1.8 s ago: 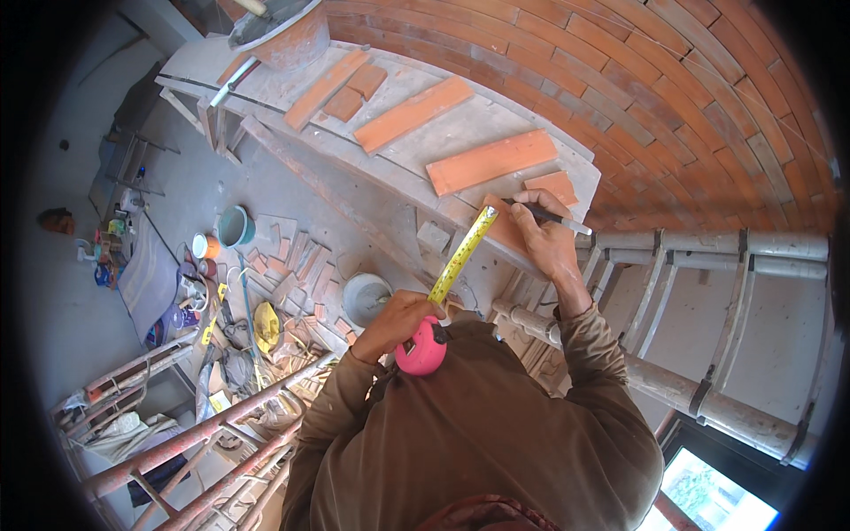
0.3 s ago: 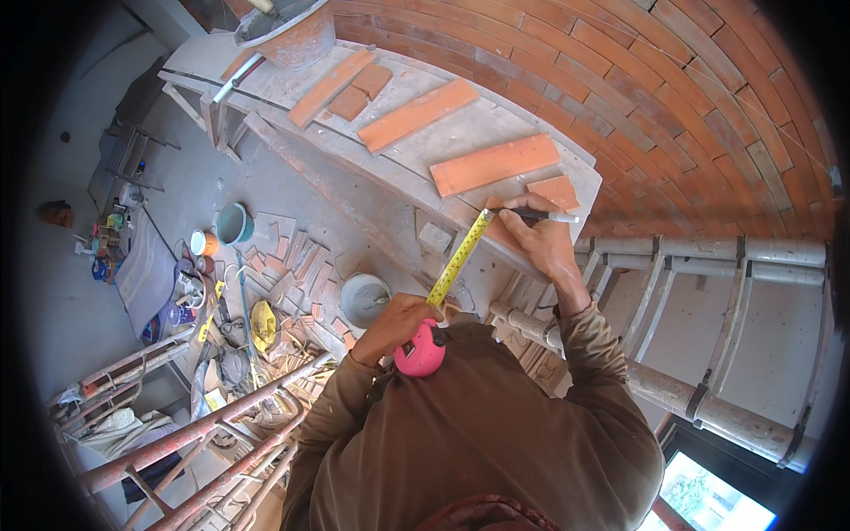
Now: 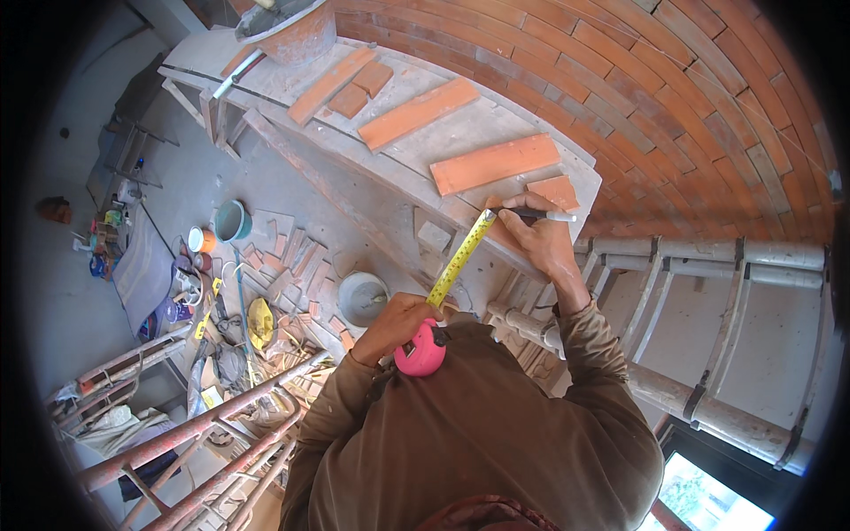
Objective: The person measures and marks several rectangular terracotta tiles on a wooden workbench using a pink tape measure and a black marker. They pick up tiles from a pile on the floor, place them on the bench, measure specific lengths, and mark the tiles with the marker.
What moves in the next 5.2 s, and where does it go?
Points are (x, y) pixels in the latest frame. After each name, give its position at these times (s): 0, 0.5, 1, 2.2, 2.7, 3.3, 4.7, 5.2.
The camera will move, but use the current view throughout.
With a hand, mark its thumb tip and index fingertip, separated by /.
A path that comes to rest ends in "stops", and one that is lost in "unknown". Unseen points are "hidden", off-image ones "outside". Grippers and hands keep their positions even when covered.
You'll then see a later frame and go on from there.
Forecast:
pink tape measure: (421, 349) (421, 350) (423, 350) (478, 375) (487, 378) (490, 380) (490, 381) (468, 360)
black marker with white end: (538, 214) (535, 213) (538, 211) (612, 274) (610, 271) (608, 259) (604, 251) (624, 259)
left hand: (433, 310)/(440, 320) (432, 309)/(439, 321) (434, 309)/(441, 321) (495, 338)/(497, 348) (502, 339)/(507, 355) (503, 342)/(509, 357) (505, 342)/(510, 357) (478, 318)/(487, 329)
right hand: (504, 215)/(506, 208) (506, 216)/(505, 208) (510, 212)/(509, 208) (588, 254)/(589, 251) (586, 255)/(586, 251) (578, 249)/(578, 249) (575, 246)/(576, 250) (597, 242)/(595, 243)

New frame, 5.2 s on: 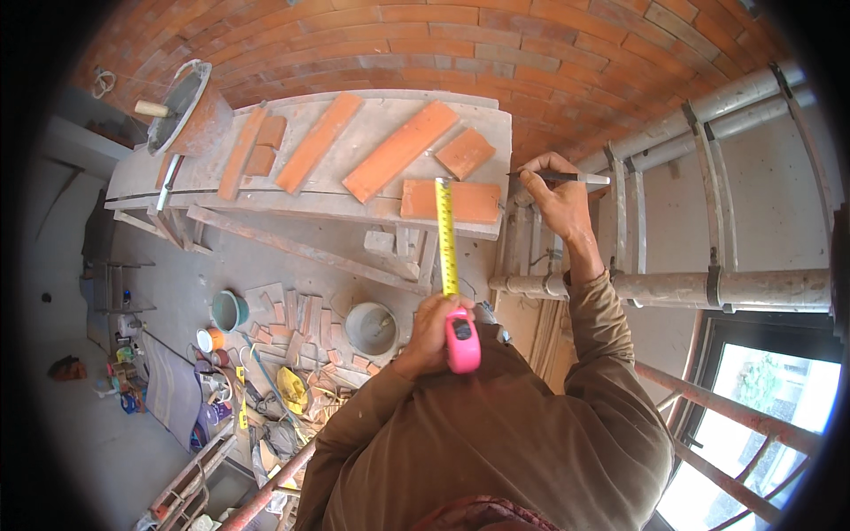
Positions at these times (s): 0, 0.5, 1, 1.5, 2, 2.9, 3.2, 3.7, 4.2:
pink tape measure: (461, 341) (362, 307) (307, 183) (304, 134) (288, 153) stops
black marker with white end: (563, 177) (556, 164) (417, 139) (447, 131) (493, 225) (527, 237) (529, 235) stops
long terracotta tile: (401, 151) (401, 151) (389, 160) (409, 133) (447, 213) (450, 235) stops
left hand: (451, 297)/(466, 304) (328, 250)/(346, 249) (317, 137)/(302, 132) (320, 125)/(306, 119) (418, 243)/(391, 188) (406, 262)/(381, 208) stops
right hand: (526, 174)/(528, 176) (524, 143)/(521, 145) (429, 148)/(407, 129) (453, 145)/(438, 115) (488, 241)/(488, 205) (508, 250)/(513, 222) stops

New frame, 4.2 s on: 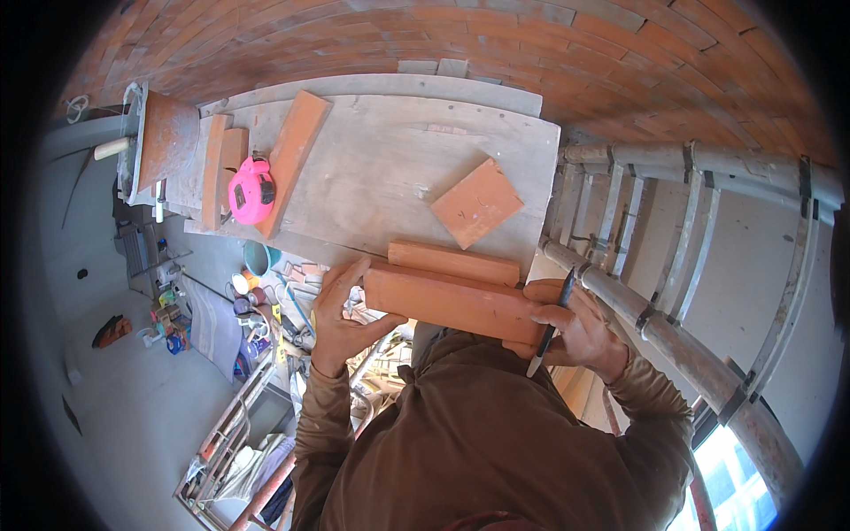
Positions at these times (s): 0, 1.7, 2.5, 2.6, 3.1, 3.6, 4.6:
black marker with white end: (551, 324) (449, 241) (439, 243) (437, 244) (497, 264) (590, 256) (499, 266)
long terracotta tile: (454, 305) (463, 300) (465, 303) (464, 302) (464, 302) (465, 296) (422, 349)
left hand: (402, 318)/(366, 260) (391, 278)/(388, 278) (391, 282)/(388, 278) (392, 282)/(387, 277) (391, 280)/(387, 279) (390, 278)/(390, 276) (359, 359)/(369, 352)
right hand: (514, 342)/(533, 307) (437, 258)/(430, 251) (425, 262)/(422, 252) (423, 262)/(419, 254) (487, 276)/(488, 269) (570, 263)/(571, 251) (480, 269)/(484, 262)

